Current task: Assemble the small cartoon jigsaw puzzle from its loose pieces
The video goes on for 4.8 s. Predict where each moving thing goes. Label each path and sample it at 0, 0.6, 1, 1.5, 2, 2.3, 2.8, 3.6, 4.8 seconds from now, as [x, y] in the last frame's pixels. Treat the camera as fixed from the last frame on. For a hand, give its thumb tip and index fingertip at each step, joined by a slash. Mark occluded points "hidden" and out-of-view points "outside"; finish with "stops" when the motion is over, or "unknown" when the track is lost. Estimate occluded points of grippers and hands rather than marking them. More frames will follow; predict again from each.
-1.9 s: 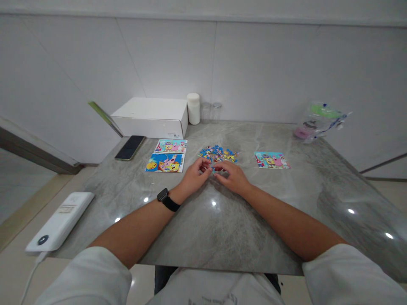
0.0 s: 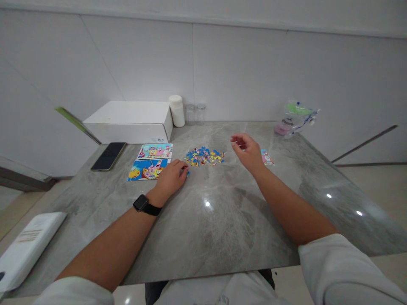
blue jigsaw piece: hidden hidden [211, 149] [214, 129] [201, 170] [198, 171] [202, 172] [206, 169] [227, 170]
left hand: [187, 169]/[188, 170] [185, 167]/[188, 165] [185, 167]/[189, 163] [187, 167]/[191, 165] [198, 172]/[197, 174] [196, 170]/[196, 176] [197, 172]/[198, 176] stops
right hand: [232, 146]/[229, 140] [218, 150]/[215, 149] [210, 152]/[209, 151] [213, 131]/[214, 133] [200, 174]/[203, 176] [201, 171]/[200, 174] [202, 173]/[203, 171] [206, 169]/[206, 167] [228, 171]/[229, 170]

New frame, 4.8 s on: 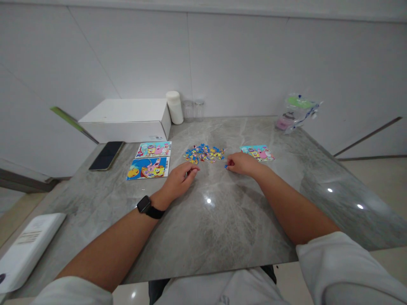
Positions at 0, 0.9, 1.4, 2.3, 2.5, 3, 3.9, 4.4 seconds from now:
blue jigsaw piece: hidden hidden hidden hidden [219, 150] [218, 142] [228, 168] [228, 168]
left hand: [196, 171]/[199, 172] [196, 171]/[199, 172] [196, 171]/[199, 171] [186, 164]/[188, 156] [188, 165]/[190, 157] [197, 172]/[201, 170] [234, 188]/[231, 177] [233, 187]/[232, 176]
right hand: [228, 168]/[229, 167] [236, 166]/[232, 166] [232, 171]/[228, 171] [222, 146]/[222, 146] [219, 151]/[219, 149] [220, 143]/[220, 143] [233, 167]/[230, 168] [231, 167]/[228, 168]

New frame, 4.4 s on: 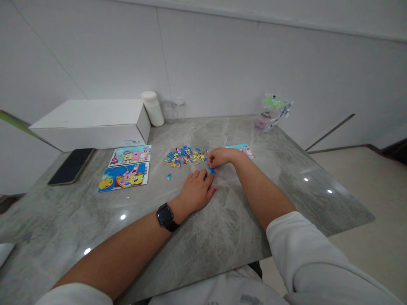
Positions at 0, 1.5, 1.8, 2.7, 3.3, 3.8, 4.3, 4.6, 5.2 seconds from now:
left hand: [216, 188]/[215, 177] [187, 170]/[188, 167] [163, 174]/[166, 172] [163, 165]/[165, 164] [171, 164]/[174, 161] [174, 164]/[178, 158] [176, 164]/[180, 161] [175, 163]/[179, 159] [162, 157]/[168, 150]
right hand: [214, 168]/[212, 169] [213, 161]/[211, 162] [211, 156]/[207, 155] [210, 155]/[207, 155] [194, 160]/[190, 158] [189, 162]/[185, 157] [195, 156]/[194, 153] [189, 159]/[186, 152] [194, 151]/[193, 147]

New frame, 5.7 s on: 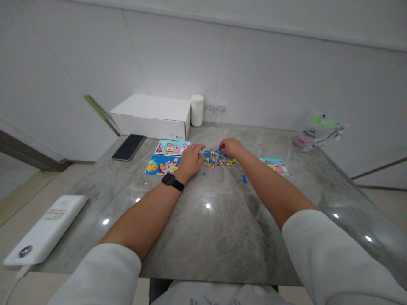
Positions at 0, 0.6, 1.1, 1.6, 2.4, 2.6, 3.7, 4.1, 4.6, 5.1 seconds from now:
blue jigsaw piece: [220, 150] [226, 148] [224, 161] [219, 163] [218, 172] stops
left hand: [199, 155]/[206, 148] [204, 156]/[208, 151] [218, 163]/[218, 161] [219, 165]/[218, 167] [204, 176]/[205, 176] [204, 180]/[205, 179] [204, 170]/[203, 170] [199, 146]/[199, 143] [200, 158]/[204, 155] [200, 159]/[202, 156]
right hand: [222, 151]/[220, 149] [225, 150]/[225, 147] [224, 162]/[227, 160] [219, 166]/[219, 163] [220, 173]/[218, 171] [219, 174]/[217, 173] [218, 174]/[215, 173] [229, 159]/[226, 158] [243, 154]/[240, 153] [239, 157]/[236, 156]

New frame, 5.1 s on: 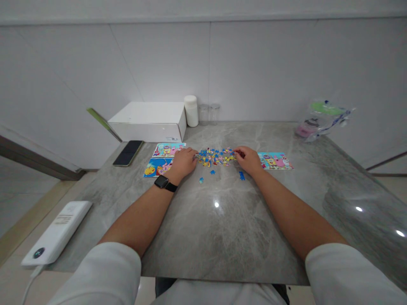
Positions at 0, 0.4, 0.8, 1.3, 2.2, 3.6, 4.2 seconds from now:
blue and yellow jigsaw piece: hidden hidden hidden hidden [227, 158] [212, 170] [202, 185]
left hand: [197, 159]/[199, 155] [197, 158]/[194, 157] [196, 159]/[195, 158] [204, 158]/[205, 158] [207, 163]/[209, 160] [197, 173]/[200, 171] [195, 180]/[203, 182]
right hand: [236, 154]/[233, 152] [235, 154]/[232, 153] [236, 154]/[232, 153] [232, 156]/[228, 154] [230, 159]/[225, 158] [209, 173]/[207, 169] [204, 187]/[203, 188]

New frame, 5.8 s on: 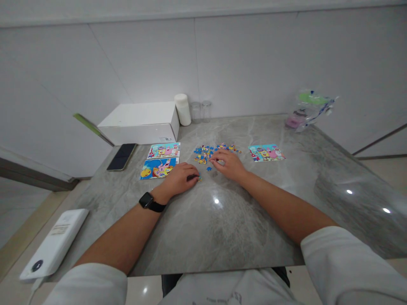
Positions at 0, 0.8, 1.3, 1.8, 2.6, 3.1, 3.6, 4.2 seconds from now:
blue jigsaw piece: hidden hidden [203, 155] [202, 156] [204, 160] [203, 160] [207, 155] [209, 185]
right hand: [211, 160]/[208, 162] [208, 150]/[206, 149] [202, 157]/[203, 156] [204, 157]/[203, 158] [205, 160]/[203, 157] [204, 161]/[203, 158] [207, 157]/[205, 156] [212, 185]/[210, 185]

